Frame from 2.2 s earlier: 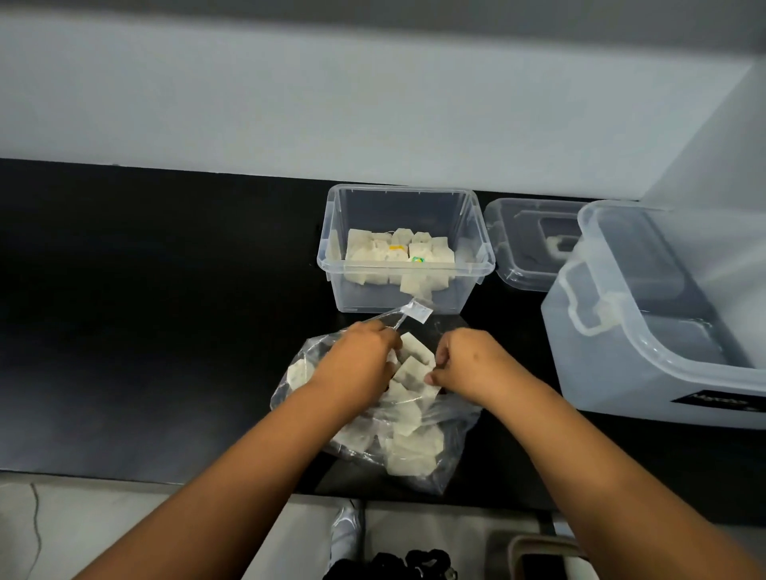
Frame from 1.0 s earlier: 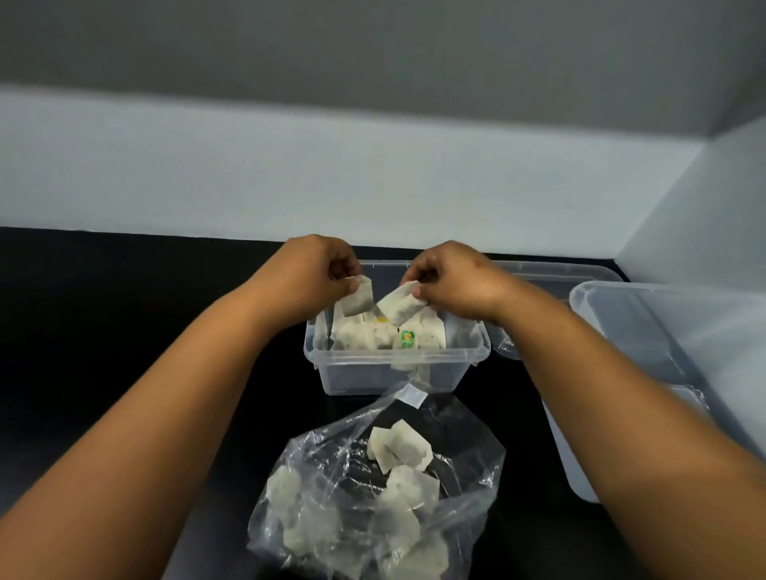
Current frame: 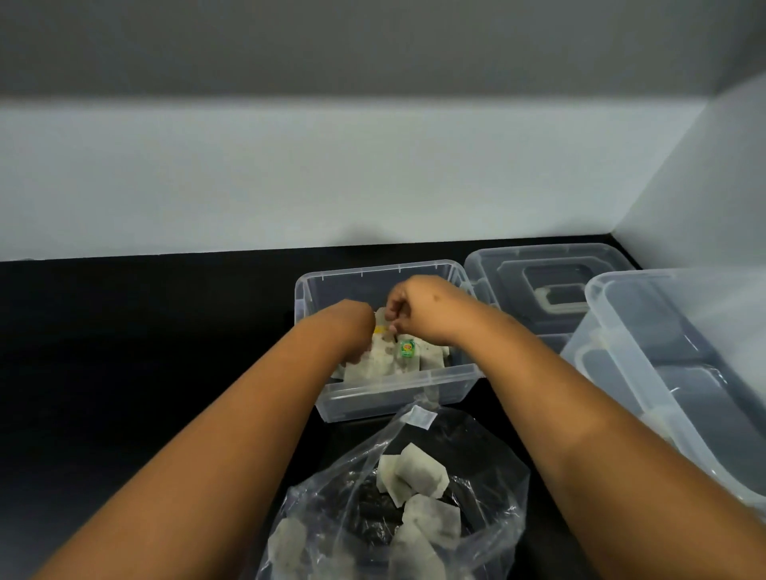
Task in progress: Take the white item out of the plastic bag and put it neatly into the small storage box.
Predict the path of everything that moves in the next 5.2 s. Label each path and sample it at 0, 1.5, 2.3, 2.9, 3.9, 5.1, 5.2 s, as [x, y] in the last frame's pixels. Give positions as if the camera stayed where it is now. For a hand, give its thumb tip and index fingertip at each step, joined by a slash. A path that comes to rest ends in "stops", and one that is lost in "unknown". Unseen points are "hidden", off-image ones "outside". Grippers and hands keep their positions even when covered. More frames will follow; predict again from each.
white tea bag: [423, 470] [434, 449] [447, 459] [438, 309] [432, 345] hidden hidden
white tea bag: [432, 520] [432, 520] [447, 516] [394, 344] [395, 370] hidden hidden
white tea bag: [394, 478] [394, 478] [394, 478] [394, 478] [394, 478] [412, 471] [413, 469]
left hand: [355, 356]/[360, 345] [411, 491]/[397, 507] [430, 503]/[424, 512] [388, 327]/[390, 325] [400, 359]/[409, 355] [441, 394]/[438, 384] [439, 409]/[433, 398]
right hand: [392, 327]/[388, 321] [454, 470]/[459, 469] [462, 455]/[459, 456] [453, 301]/[453, 301] [431, 319]/[431, 316] [422, 466]/[432, 453] [422, 467]/[433, 453]

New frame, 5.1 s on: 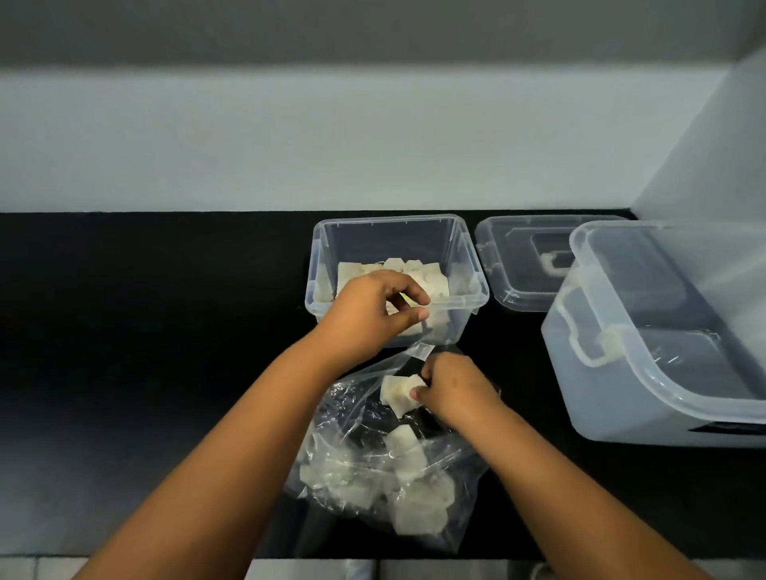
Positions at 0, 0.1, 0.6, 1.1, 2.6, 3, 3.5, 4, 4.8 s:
white tea bag: [405, 393] [405, 393] [440, 394] [453, 376] [364, 298] [345, 286] hidden hidden hidden
white tea bag: hidden hidden hidden [434, 390] [306, 248] [324, 239] [356, 311] [360, 320] hidden
left hand: [426, 312]/[425, 305] [422, 322]/[419, 315] [431, 367]/[436, 354] [445, 378]/[443, 370] [297, 249]/[293, 243] [316, 238]/[312, 234] [314, 261]/[307, 257] [314, 263]/[310, 261] [386, 366]/[384, 354]
right hand: [412, 387]/[424, 380] [412, 388]/[424, 380] [455, 379]/[453, 381] [455, 358]/[458, 355] [347, 281]/[344, 285] [319, 213]/[325, 221] [361, 297]/[355, 297] [369, 299]/[365, 300] [410, 415]/[402, 418]

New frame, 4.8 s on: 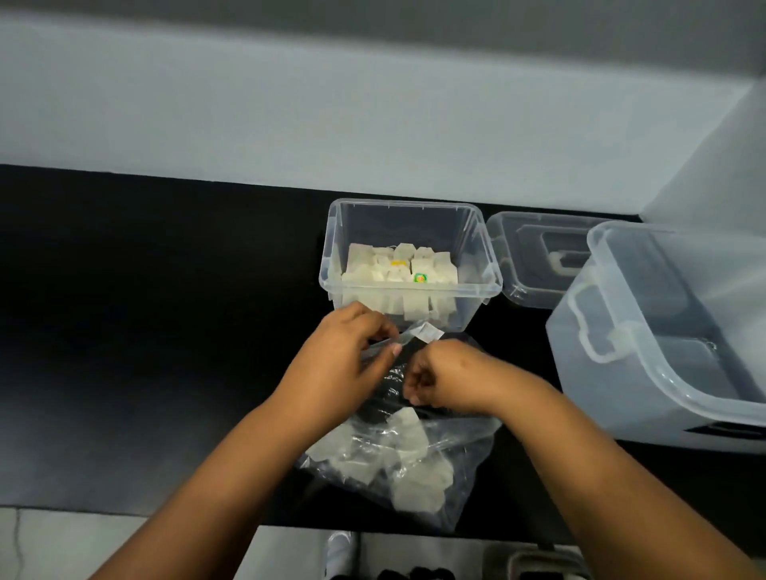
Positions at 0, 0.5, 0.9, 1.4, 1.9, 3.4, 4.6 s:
clear plastic bag: [401, 431] [397, 436] [394, 434] [381, 414] [393, 426] [386, 428] [397, 418]
white tea bag: [408, 433] [408, 433] [410, 447] [400, 405] [421, 400] [428, 387] [408, 240]
white tea bag: hidden hidden hidden hidden hidden [414, 439] [379, 246]
left hand: [399, 347]/[398, 336] [418, 496]/[411, 421] [392, 500]/[391, 480] [390, 469]/[400, 451] [433, 458]/[411, 459] [417, 435]/[421, 412] [374, 228]/[368, 226]
right hand: [416, 398]/[408, 400] [444, 425]/[433, 431] [435, 463]/[407, 453] [410, 420]/[405, 417] [430, 398]/[428, 399] [433, 380]/[433, 383] [417, 232]/[416, 232]

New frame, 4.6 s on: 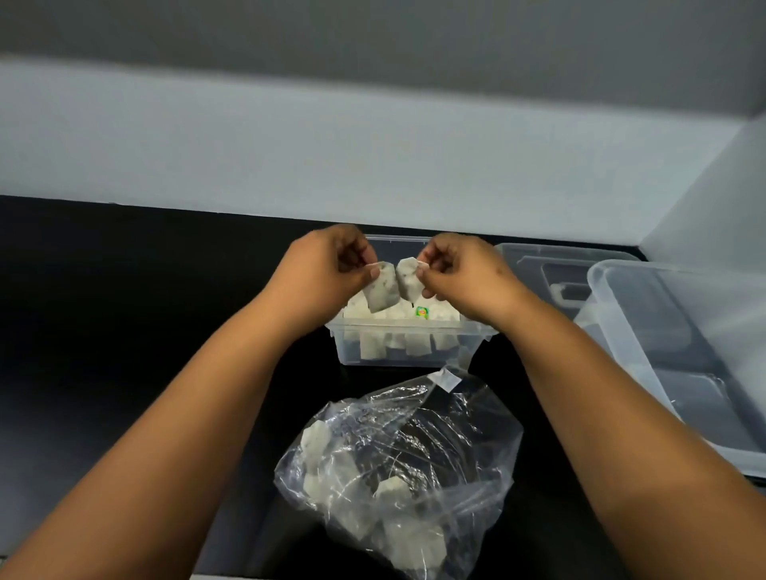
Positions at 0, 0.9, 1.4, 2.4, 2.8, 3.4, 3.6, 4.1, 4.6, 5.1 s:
clear plastic bag: [403, 472] [403, 472] [403, 472] [403, 472] [403, 472] [401, 476] [399, 475] [403, 479] [385, 462] [383, 464]
white tea bag: [410, 279] [396, 347] [396, 343] hidden hidden hidden hidden hidden hidden hidden
white tea bag: [382, 287] [373, 273] [410, 293] [428, 340] hidden hidden hidden hidden hidden hidden
white tea bag: [393, 494] [393, 494] [393, 494] [393, 494] [393, 494] [393, 494] [388, 495] [413, 480] [443, 457] [441, 453]
left hand: [377, 269]/[371, 268] [366, 255]/[366, 243] [406, 275]/[407, 276] [440, 301]/[431, 299] [429, 324]/[428, 317] outside/[377, 493] outside/[369, 494] [405, 558]/[402, 489] [421, 553]/[422, 475] [428, 532]/[414, 508]
right hand: [419, 271]/[418, 272] [405, 321]/[402, 325] [429, 320]/[442, 324] [443, 332]/[441, 318] [434, 368]/[432, 363] [409, 470]/[400, 465] [392, 490]/[377, 469] [422, 457]/[424, 460] [461, 445]/[461, 448] [455, 441]/[460, 448]

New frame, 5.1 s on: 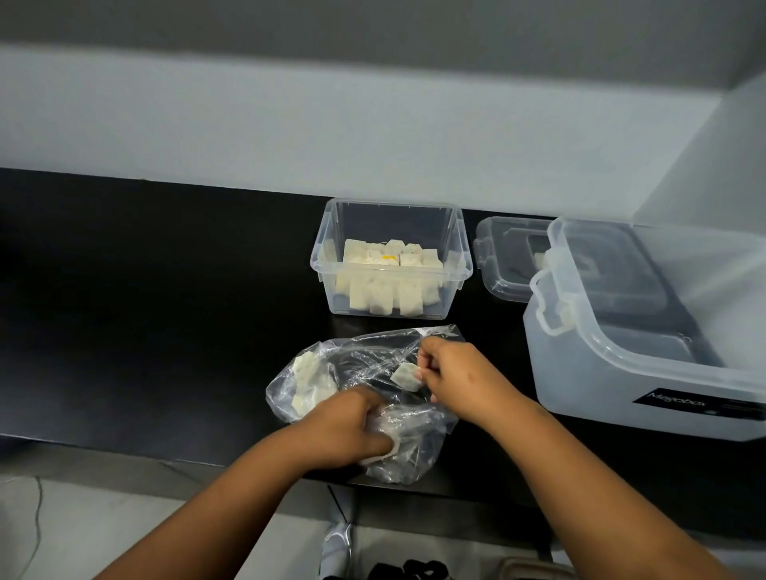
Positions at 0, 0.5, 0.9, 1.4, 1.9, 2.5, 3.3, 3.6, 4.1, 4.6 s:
clear plastic bag: [365, 401] [367, 395] [369, 399] [382, 402] [382, 402] [382, 402] [382, 402] [382, 402] [382, 402] [394, 407]
white tea bag: [407, 377] [409, 374] [412, 375] [420, 332] [411, 221] [424, 290] [423, 281] hidden hidden hidden
white tea bag: [383, 447] [385, 442] [384, 411] [393, 347] [383, 225] [377, 236] [400, 300] [395, 300] hidden hidden
left hand: [391, 439]/[381, 422] [395, 425]/[379, 419] [380, 363]/[393, 391] [390, 330]/[399, 319] [368, 204]/[374, 202] [365, 218]/[378, 217] [386, 278]/[392, 278] [386, 270]/[383, 267] [333, 298]/[327, 305] [296, 383]/[292, 384]
right hand: [420, 369]/[423, 372] [421, 366]/[425, 368] [423, 368]/[427, 368] [423, 323]/[427, 325] [417, 208]/[422, 210] [431, 267]/[423, 263] [424, 244]/[444, 250] [422, 248]/[436, 253] [390, 359]/[388, 358] [342, 385]/[335, 375]

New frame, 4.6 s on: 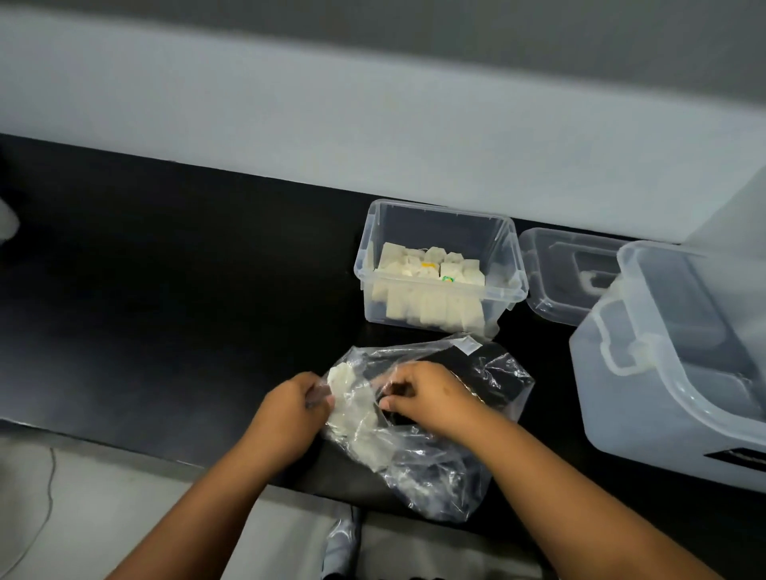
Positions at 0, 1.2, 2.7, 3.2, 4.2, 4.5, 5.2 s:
clear plastic bag: [425, 425] [429, 424] [409, 427] [415, 426] stops
white tea bag: [342, 381] [403, 381] [433, 394] [438, 396] [435, 403] [437, 373] [409, 257]
white tea bag: hidden hidden [367, 410] [402, 392] [404, 393] [409, 355] [369, 214]
left hand: [332, 397]/[327, 397] [334, 375]/[337, 360] [364, 400]/[372, 397] [406, 387]/[406, 370] [400, 381]/[405, 376] [410, 345]/[416, 337] [365, 198]/[365, 195]
right hand: [380, 403]/[372, 391] [408, 383]/[418, 385] [435, 391]/[441, 394] [443, 395]/[453, 400] [430, 396]/[434, 388] [431, 373]/[441, 367] [410, 248]/[411, 249]

